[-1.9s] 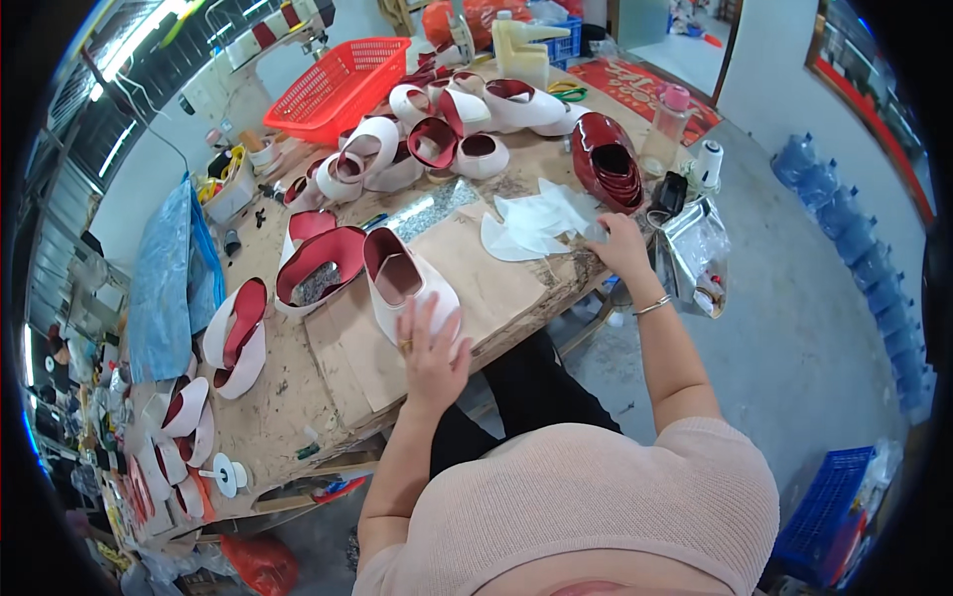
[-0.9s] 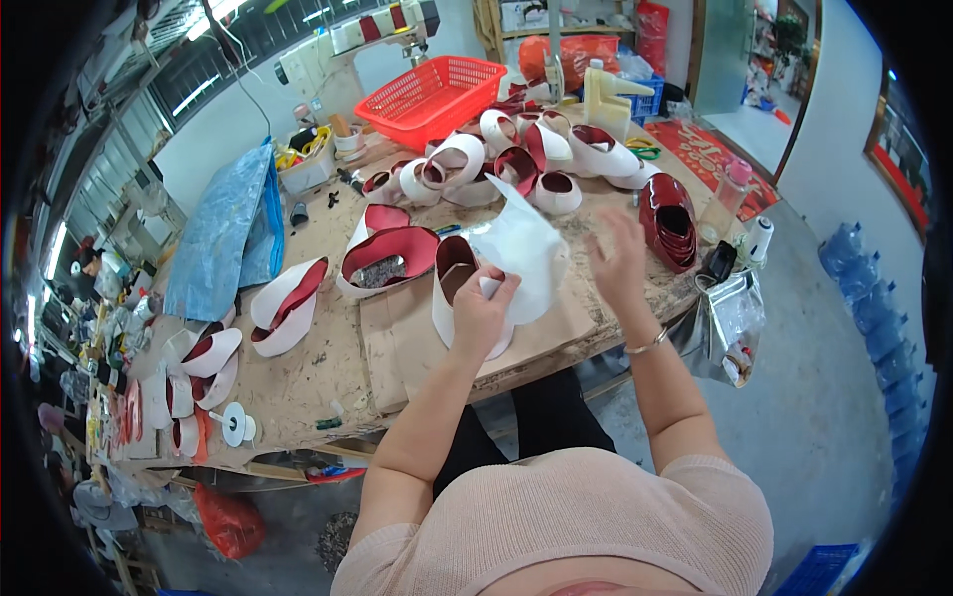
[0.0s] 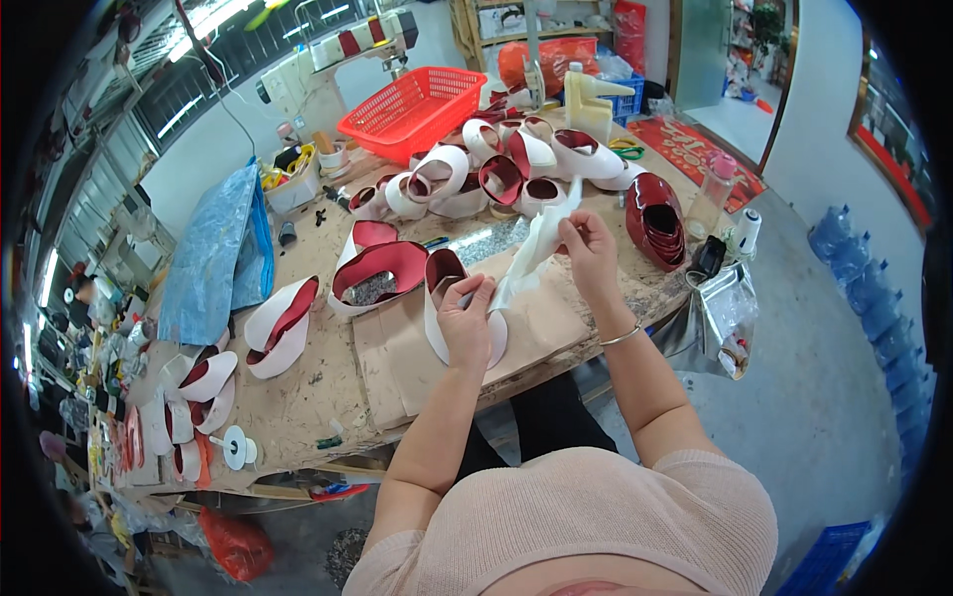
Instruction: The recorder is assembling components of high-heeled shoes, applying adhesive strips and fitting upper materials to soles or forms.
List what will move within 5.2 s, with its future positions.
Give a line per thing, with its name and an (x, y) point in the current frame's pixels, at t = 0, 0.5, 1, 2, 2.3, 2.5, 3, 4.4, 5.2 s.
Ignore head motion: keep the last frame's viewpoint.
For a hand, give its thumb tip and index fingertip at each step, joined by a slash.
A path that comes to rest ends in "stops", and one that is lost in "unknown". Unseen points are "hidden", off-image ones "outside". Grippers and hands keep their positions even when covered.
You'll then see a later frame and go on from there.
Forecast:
glossy red shoe upper with white backing: (445, 298) (445, 298) (445, 298) (445, 298) (448, 311) (449, 310) (464, 333) (359, 333) (410, 320)
bunch of white adhesive sheets: (542, 238) (561, 252) (592, 196) (536, 248) stops
single white adhesive strip: (506, 286) (519, 296) (504, 258) (478, 341) (484, 340) (483, 328) (476, 376) hidden hidden
left hand: (485, 281)/(480, 278) (499, 281)/(493, 279) (480, 265)/(466, 249) (464, 349)/(448, 326) (486, 367)/(459, 332) (527, 402)/(493, 339) (475, 412)/(457, 380) (383, 316)/(412, 309) (385, 305)/(403, 303)
right hand: (563, 223)/(562, 220) (594, 218)/(591, 213) (601, 168)/(599, 158) (497, 334)/(501, 316) (495, 328)/(499, 306) (513, 317)/(511, 294) (508, 389)/(498, 372) (412, 333)/(402, 316) (431, 251)/(429, 242)

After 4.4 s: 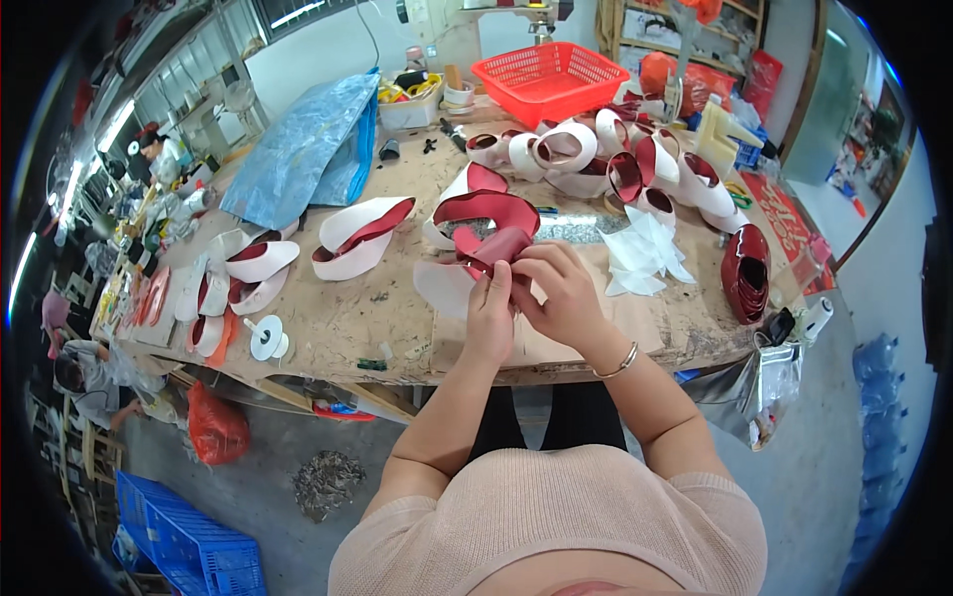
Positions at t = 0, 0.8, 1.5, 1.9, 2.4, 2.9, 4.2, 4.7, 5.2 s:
glossy red shoe upper with white backing: (484, 265) (525, 272) (515, 285) (527, 291) (529, 299) (562, 229) (545, 271) (544, 268) (571, 273)
left hand: (494, 259)/(522, 263) (498, 249)/(512, 254) (502, 304)/(522, 299) (472, 262)/(504, 252) (463, 260)/(492, 245) (525, 314)/(552, 284) (545, 321)/(544, 305) (551, 324)/(537, 308) (568, 332)/(553, 320)
right hand: (516, 286)/(517, 266) (553, 216)/(555, 207) (544, 264)/(546, 262) (561, 235)/(532, 240) (562, 271)/(544, 258) (563, 307)/(559, 298) (567, 316)/(566, 301) (565, 321)/(571, 315) (590, 328)/(589, 317)

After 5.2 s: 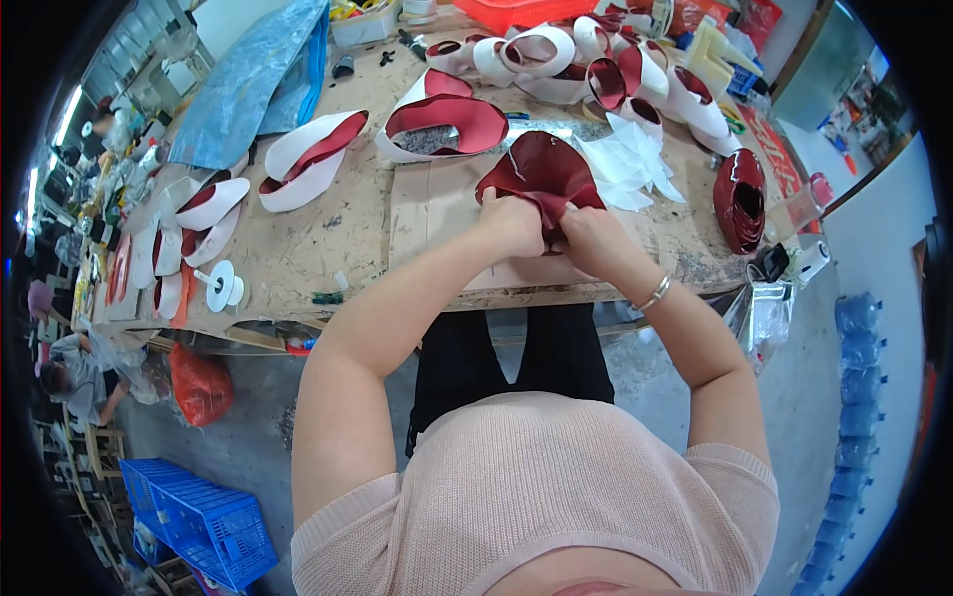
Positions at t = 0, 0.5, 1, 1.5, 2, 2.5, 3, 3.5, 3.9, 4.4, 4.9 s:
glossy red shoe upper with white backing: (542, 182) (538, 185) (537, 190) (521, 190) (522, 183) (502, 191) (500, 195) (515, 187) (484, 200) (493, 196) (458, 215)
left hand: (542, 248)/(524, 236) (527, 255)/(516, 232) (506, 250)/(513, 236) (498, 252)/(493, 238) (495, 245)/(502, 234) (473, 242)/(485, 232) (482, 241)/(483, 239) (474, 245)/(491, 230) (465, 248)/(475, 225) (466, 238)/(477, 223) (443, 248)/(436, 246)
right hand: (566, 244)/(565, 232) (547, 267)/(546, 246) (550, 275)/(545, 252) (546, 281)/(534, 253) (525, 279)/(520, 248) (529, 276)/(516, 247) (520, 273)/(507, 246) (513, 273)/(505, 248) (511, 271)/(498, 245) (493, 275)/(485, 250) (489, 273)/(479, 245)

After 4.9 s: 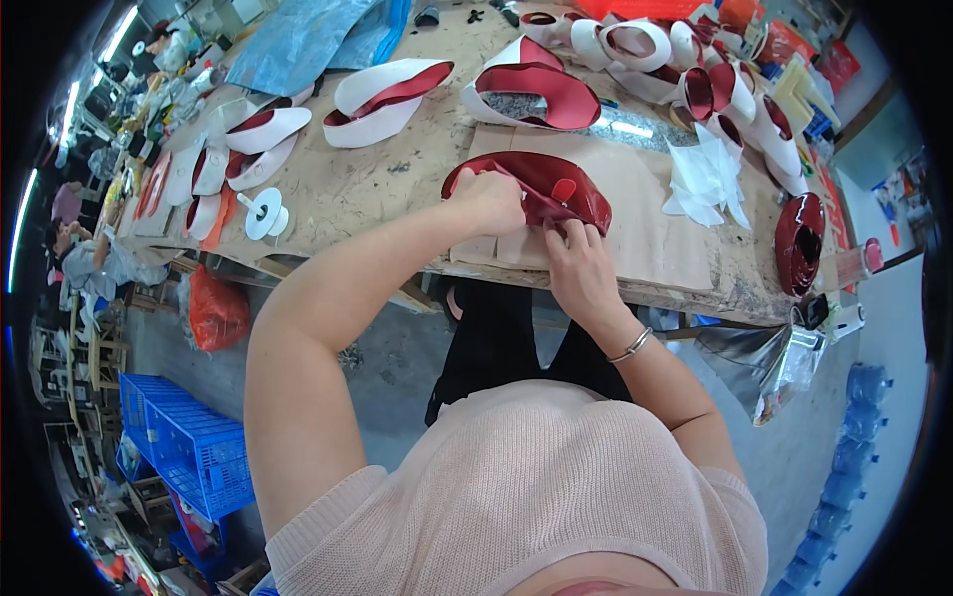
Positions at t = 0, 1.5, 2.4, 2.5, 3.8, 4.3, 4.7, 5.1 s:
glossy red shoe upper with white backing: (536, 189) (547, 168) (563, 165) (562, 165) (558, 175) (571, 179) (577, 183) (583, 184)
left hand: (513, 219)/(505, 215) (627, 278)/(608, 221) (515, 251)/(521, 238) (516, 252)/(520, 238) (541, 298)/(544, 239) (544, 280)/(555, 238) (546, 275)/(558, 238) (570, 276)/(572, 239)
right hand: (557, 254)/(552, 224) (607, 152)/(596, 157) (549, 224)/(553, 217) (550, 224)/(553, 217) (558, 222)/(574, 214) (588, 228)/(581, 207) (581, 224)/(586, 214) (581, 224)/(585, 215)

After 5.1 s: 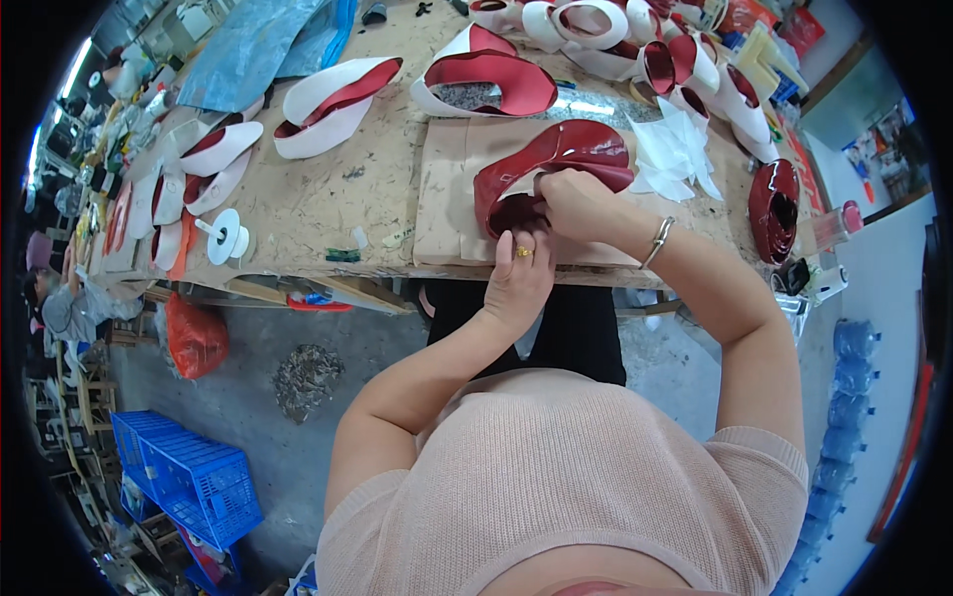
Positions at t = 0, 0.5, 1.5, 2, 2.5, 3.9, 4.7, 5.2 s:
glossy red shoe upper with white backing: (545, 170) (532, 171) (547, 187) (552, 202) (560, 186) (588, 168) (593, 186) (603, 175)
left hand: (540, 265)/(538, 227) (538, 261)/(540, 223) (560, 277)/(564, 218) (561, 280)/(576, 219) (510, 279)/(526, 224) (570, 247)/(574, 212) (605, 254)/(598, 230) (587, 249)/(586, 220)
right hand: (546, 211)/(549, 201) (581, 214)/(573, 197) (600, 220)/(598, 212) (594, 219)/(598, 204) (521, 274)/(534, 221) (619, 189)/(589, 182) (648, 168)/(597, 181) (675, 158)/(619, 159)

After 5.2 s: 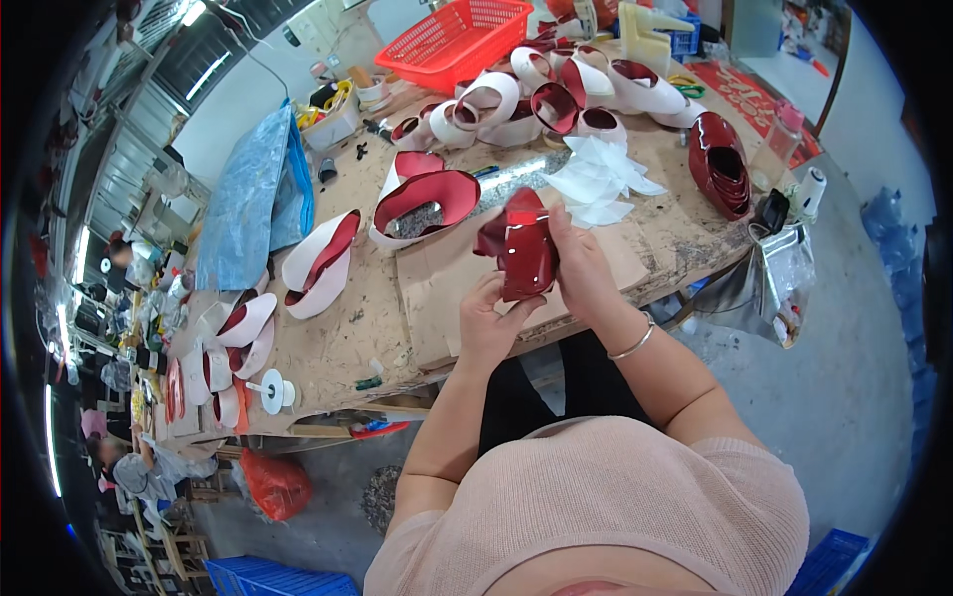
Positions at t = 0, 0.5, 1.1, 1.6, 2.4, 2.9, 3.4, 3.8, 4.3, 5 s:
glossy red shoe upper with white backing: (521, 246) (508, 270) (499, 268) (523, 275) (521, 285) (510, 293) (514, 303) (517, 295) (511, 288) (519, 287)
left hand: (544, 308)/(532, 285) (532, 321)/(525, 302) (493, 304)/(482, 289) (495, 276)/(490, 260) (479, 280)/(475, 285) (492, 323)/(494, 320) (497, 337)/(490, 305) (492, 319)/(492, 293) (486, 314)/(491, 292) (489, 301)/(502, 279)
right hand: (564, 200)/(523, 228) (529, 295)/(508, 292) (501, 351)/(519, 328) (522, 290)/(526, 283) (525, 256)/(529, 242) (501, 280)/(491, 265) (478, 281)/(484, 266) (498, 277)/(493, 258) (501, 269)/(499, 252) (510, 263)/(503, 240)

